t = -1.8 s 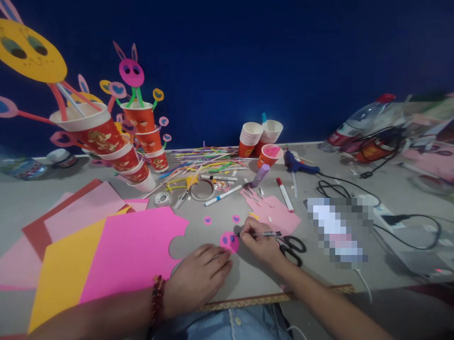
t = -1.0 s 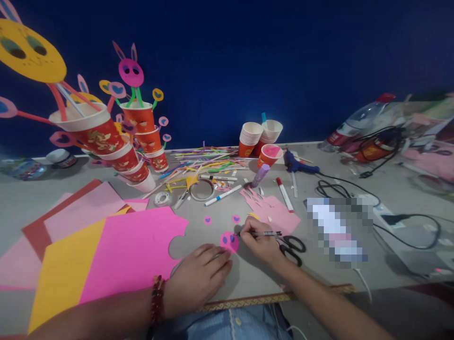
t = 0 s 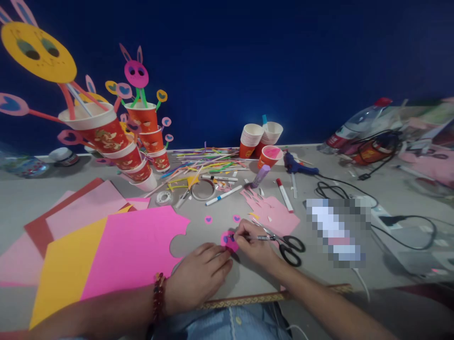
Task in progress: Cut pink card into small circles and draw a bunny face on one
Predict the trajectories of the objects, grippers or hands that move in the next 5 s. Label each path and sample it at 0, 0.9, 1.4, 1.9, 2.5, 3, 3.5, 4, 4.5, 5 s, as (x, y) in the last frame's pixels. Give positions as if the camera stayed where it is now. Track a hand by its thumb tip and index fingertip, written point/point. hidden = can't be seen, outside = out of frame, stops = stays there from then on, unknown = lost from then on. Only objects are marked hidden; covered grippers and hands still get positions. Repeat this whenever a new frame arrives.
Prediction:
right hand: (238, 234)/(241, 241) (237, 235)/(240, 241) (237, 233)/(241, 240) (237, 234)/(240, 240) (246, 225)/(249, 230) (248, 229)/(250, 231) (242, 241)/(245, 247) stops

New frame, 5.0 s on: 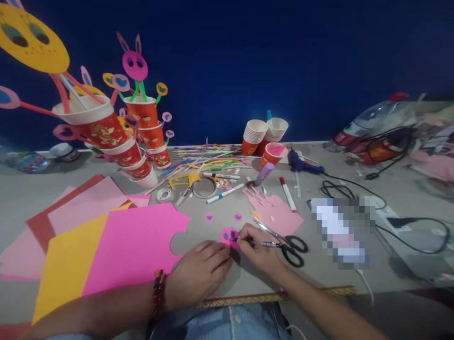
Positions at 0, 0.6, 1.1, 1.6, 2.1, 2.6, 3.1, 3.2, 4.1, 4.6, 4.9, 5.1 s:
black pen with clear barrel: (258, 243) (258, 243) (258, 244) (259, 243) (260, 242) (260, 242) (260, 241) (260, 240) (262, 239) (265, 233) stops
right hand: (242, 239)/(244, 247) (242, 240)/(244, 247) (242, 240)/(245, 248) (243, 240)/(247, 248) (244, 239)/(248, 247) (244, 238)/(247, 246) (244, 237)/(247, 245) (244, 237)/(247, 245) (247, 235)/(250, 242) (248, 227)/(251, 229) (252, 222)/(254, 223) (252, 223)/(251, 222)

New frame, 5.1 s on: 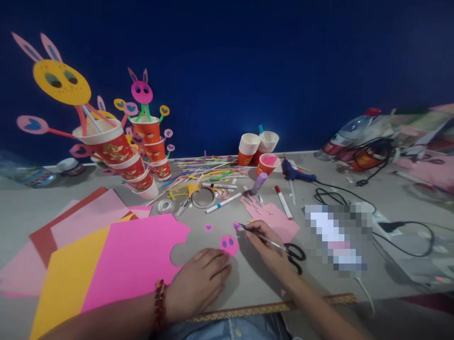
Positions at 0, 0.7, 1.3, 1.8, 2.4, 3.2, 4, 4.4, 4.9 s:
black pen with clear barrel: (263, 239) (249, 230) (254, 225) stops
white marker with black tip: (223, 186) (223, 186) (223, 186) (223, 186) (246, 207) (304, 261) (245, 244) stops
left hand: (225, 288)/(233, 270) (211, 253)/(216, 250) (216, 210)/(213, 206) (216, 210)/(212, 209) (207, 202)/(210, 187) (212, 307)/(203, 327) (218, 273)/(223, 259) (217, 271)/(221, 261) (216, 270)/(222, 261)
right hand: (249, 231)/(248, 230) (256, 225)/(241, 220) (267, 227)/(257, 224) (239, 206)/(235, 208) (228, 187)/(225, 184) (298, 257)/(290, 277) (230, 239)/(233, 242) (233, 238)/(234, 246) (231, 238)/(231, 246)

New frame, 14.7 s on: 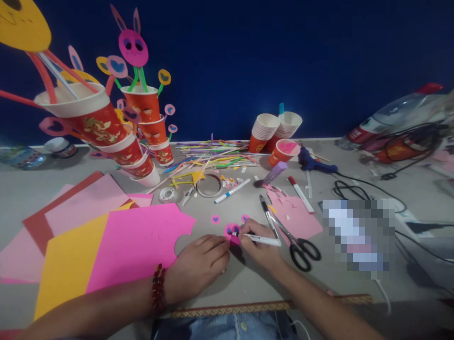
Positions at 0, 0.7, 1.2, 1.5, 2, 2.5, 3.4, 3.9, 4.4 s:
white marker with black tip: (258, 239) (257, 239) (270, 229) (269, 238) stops
right hand: (243, 234)/(245, 243) (243, 235)/(245, 244) (253, 225)/(255, 231) (253, 233)/(255, 240) (250, 234)/(252, 240) (249, 234)/(251, 240) (251, 233)/(252, 239) stops

